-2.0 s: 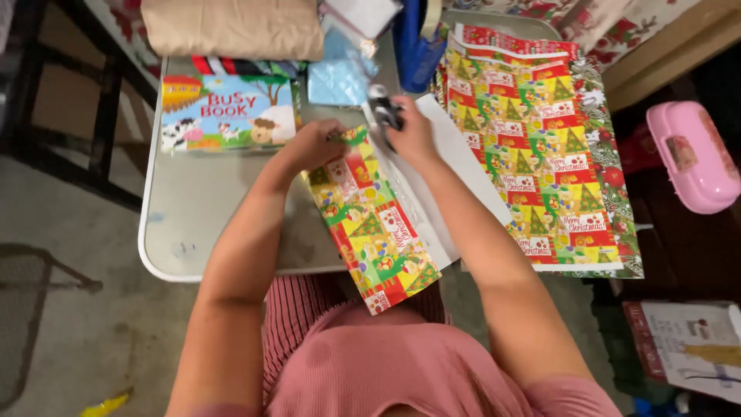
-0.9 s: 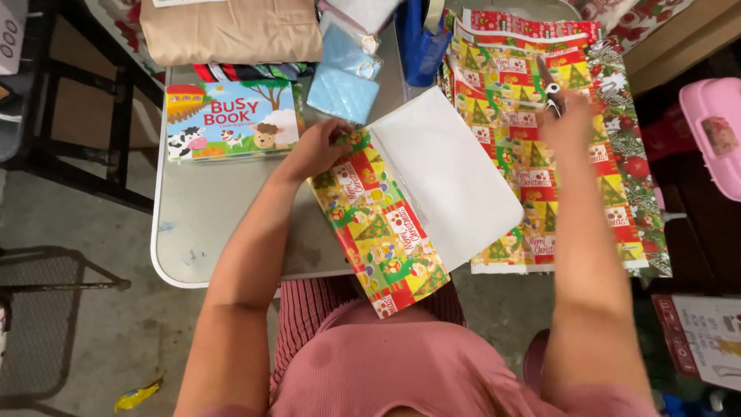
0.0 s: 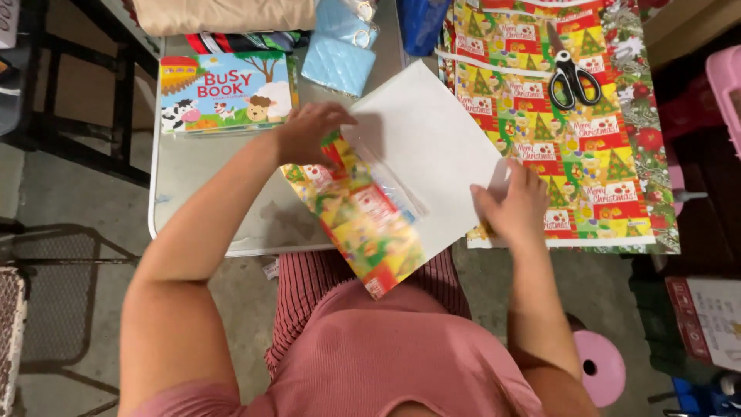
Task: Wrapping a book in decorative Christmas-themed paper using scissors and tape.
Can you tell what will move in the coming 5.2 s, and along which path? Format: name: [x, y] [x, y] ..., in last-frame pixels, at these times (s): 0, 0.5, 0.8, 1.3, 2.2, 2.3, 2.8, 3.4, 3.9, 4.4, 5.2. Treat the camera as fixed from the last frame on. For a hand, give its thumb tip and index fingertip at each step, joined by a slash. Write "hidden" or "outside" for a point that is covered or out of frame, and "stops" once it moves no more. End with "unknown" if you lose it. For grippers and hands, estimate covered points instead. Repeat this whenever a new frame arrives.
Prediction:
cut sheet of Christmas wrapping paper: [396, 180] [388, 175] [400, 178] [393, 184] [392, 183] [392, 184] [345, 152] [352, 174] [353, 178] [349, 178] [355, 176]
plastic-packed blue grid book with yellow rings: [382, 191] [377, 194] [396, 190] [385, 197] [385, 195] [385, 197] [345, 167] [351, 196] [362, 198] [366, 199] [358, 194]
light blue quilted pouch: [338, 66] [338, 66] [338, 66] [320, 81] [329, 46] stops
left hand: [339, 172]/[358, 124] [342, 195]/[348, 149] [364, 217]/[351, 183] [329, 121]/[339, 94] [312, 142]/[301, 126] [310, 132]/[303, 114] [253, 124]/[247, 103] [338, 179]/[335, 163] [361, 162]/[360, 158] [366, 159]/[363, 157] [345, 164]/[341, 159]
right hand: [475, 190]/[510, 162] [484, 129]/[492, 119] [449, 80]/[451, 75] [474, 235]/[452, 198] [444, 214]/[445, 205] [437, 216]/[440, 210] [404, 199]/[406, 192] [425, 268]/[418, 256] [427, 265]/[420, 258] [453, 261]/[426, 257] [442, 259]/[429, 256]

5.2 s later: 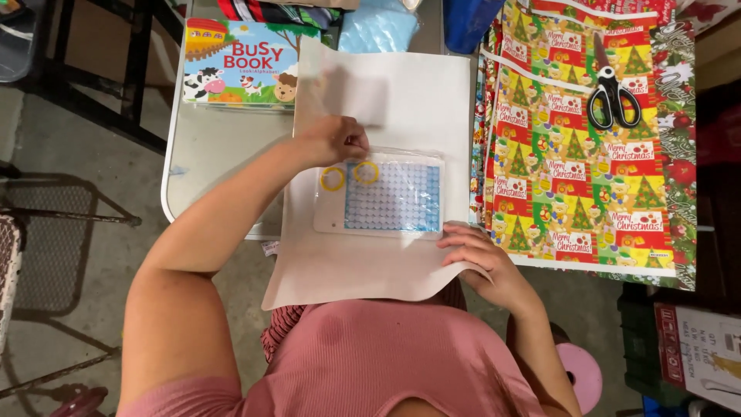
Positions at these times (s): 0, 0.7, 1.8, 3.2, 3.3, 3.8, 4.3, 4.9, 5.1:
cut sheet of Christmas wrapping paper: [380, 176] [373, 178] [368, 173] [368, 143] [366, 144] [367, 141] [364, 143] stops
plastic-packed blue grid book with yellow rings: [379, 193] [370, 150] [370, 150] [370, 150] [370, 150] [370, 150] [366, 153] stops
Busy Book with farm animal cover: [247, 64] [246, 65] [208, 50] [202, 56] stops
left hand: [365, 157]/[361, 151] [289, 129]/[291, 72] [292, 87]/[278, 91] [279, 194]/[270, 149] [316, 180]/[319, 140] [360, 163]/[363, 142] [354, 168]/[364, 155] [356, 176]/[344, 150] [357, 178]/[346, 160]
right hand: [456, 271]/[443, 267] [449, 271]/[440, 268] [443, 270]/[432, 260] [442, 202]/[466, 167] [441, 201]/[460, 169] [436, 119]/[446, 88] [408, 51]/[410, 42] [378, 167]/[378, 145] [384, 182]/[382, 159]

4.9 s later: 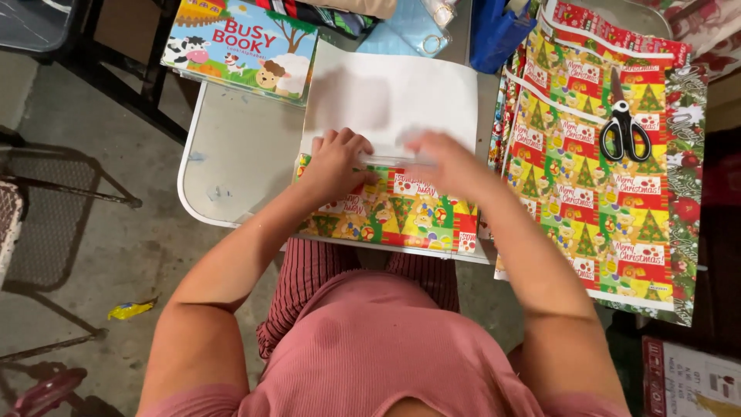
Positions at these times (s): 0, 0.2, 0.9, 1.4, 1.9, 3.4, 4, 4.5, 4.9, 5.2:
plastic-packed blue grid book with yellow rings: [389, 161] [389, 163] [405, 158] [406, 159] [407, 160] hidden hidden hidden hidden hidden
left hand: [377, 180]/[368, 153] [378, 182]/[368, 163] [378, 164]/[371, 162] [388, 168]/[377, 166] [386, 167]/[377, 165] [391, 203]/[391, 196] [391, 204]/[390, 195] [392, 204]/[388, 197] [392, 203]/[391, 196] [393, 205]/[395, 193]
right hand: [403, 173]/[405, 151] [406, 188]/[405, 166] [389, 205]/[393, 185] [391, 205]/[398, 183] [393, 205]/[398, 181] [544, 2]/[538, 8] [537, 24]/[538, 20] [517, 35]/[515, 40] [531, 48]/[530, 59] [507, 114]/[501, 106]

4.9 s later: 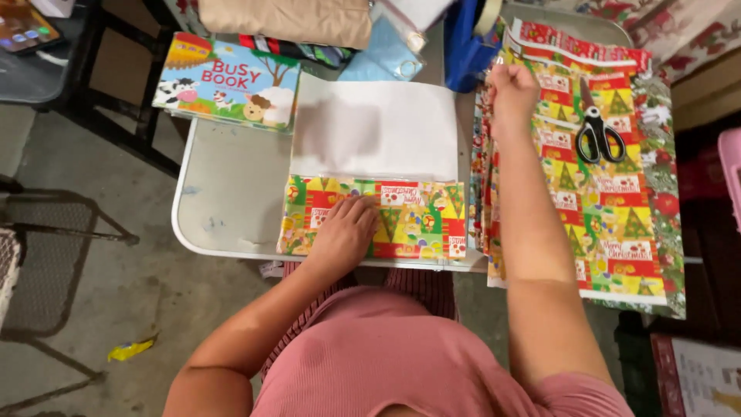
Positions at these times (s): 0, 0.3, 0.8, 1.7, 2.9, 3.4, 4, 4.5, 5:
piece of clear tape: hidden hidden hidden hidden [466, 73] [417, 141] [387, 174] [407, 85] [401, 38]
left hand: [378, 219]/[377, 213] [380, 222]/[380, 210] [378, 219]/[378, 210] [379, 221]/[377, 213] [372, 224]/[373, 214] [371, 217]/[371, 212] [371, 191]/[368, 181] [368, 192]/[368, 183] [361, 193]/[368, 172]
right hand: [497, 66]/[497, 76] [481, 128]/[475, 120] [476, 66]/[480, 81] [511, 42]/[503, 52] [460, 76]/[463, 77] [417, 153]/[420, 163] [400, 173]/[404, 186] [403, 111]/[416, 85] [401, 84]/[398, 41]

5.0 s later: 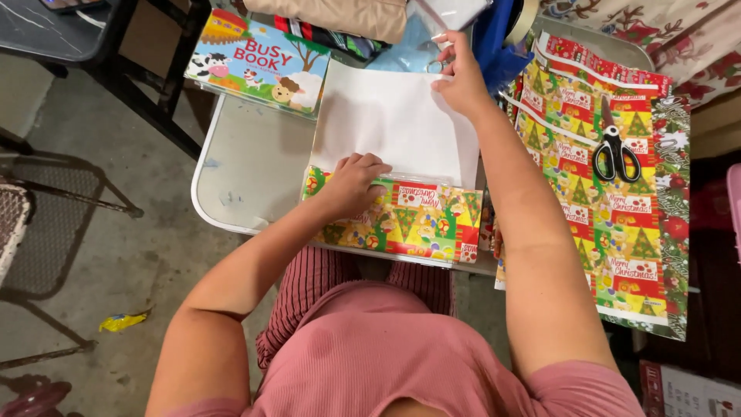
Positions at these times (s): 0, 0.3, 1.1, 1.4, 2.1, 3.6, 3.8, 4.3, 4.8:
cut sheet of Christmas wrapping paper: [396, 164] [397, 167] [400, 157] [404, 154] [414, 162] [397, 133] [391, 138] [392, 139] [389, 144]
plastic-packed blue grid book with yellow rings: [408, 178] [412, 189] [410, 184] [414, 182] [404, 190] [386, 169] [388, 178] [399, 177] [391, 178]
piece of clear tape: [439, 38] [447, 36] [458, 29] [449, 69] [427, 158] [420, 138] [423, 143] [460, 124] [417, 148]
left hand: [382, 187]/[390, 167] [384, 201]/[395, 179] [384, 206]/[395, 173] [386, 204]/[401, 175] [351, 93]/[352, 68] [343, 176]/[334, 168] [348, 191]/[341, 185] [344, 189]/[339, 182] [341, 187]/[339, 179]
right hand: [432, 84]/[436, 41] [437, 82]/[446, 38] [454, 76]/[464, 28] [453, 71]/[474, 21] [419, 217]/[442, 159] [396, 188]/[431, 137] [402, 196]/[431, 143] [442, 191]/[462, 124] [413, 205]/[422, 150]

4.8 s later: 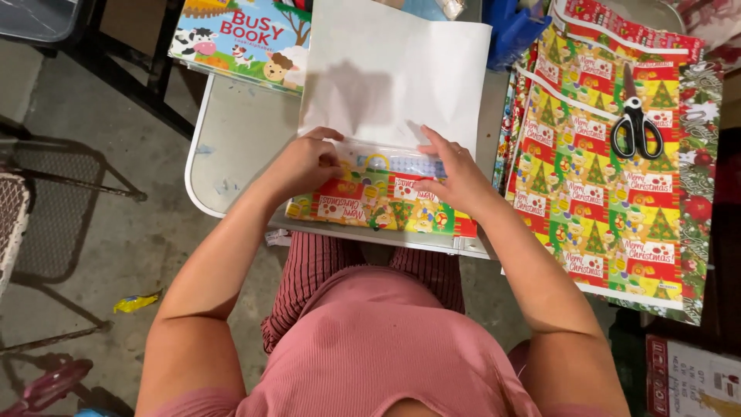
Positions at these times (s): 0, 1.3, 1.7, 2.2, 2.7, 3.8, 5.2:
piece of clear tape: [418, 129] [467, 146] [461, 150] [464, 149] [454, 141] [447, 134] [450, 149]
left hand: [338, 172]/[336, 163] [357, 179]/[356, 151] [359, 179]/[355, 153] [350, 193]/[348, 171] [351, 172]/[345, 170] [347, 169]/[342, 166] [342, 168]/[336, 164]
right hand: [414, 190]/[424, 130] [441, 212]/[471, 145] [440, 212]/[467, 149] [440, 213]/[468, 151] [448, 197]/[463, 141] [434, 194]/[448, 134] [439, 183]/[451, 154]

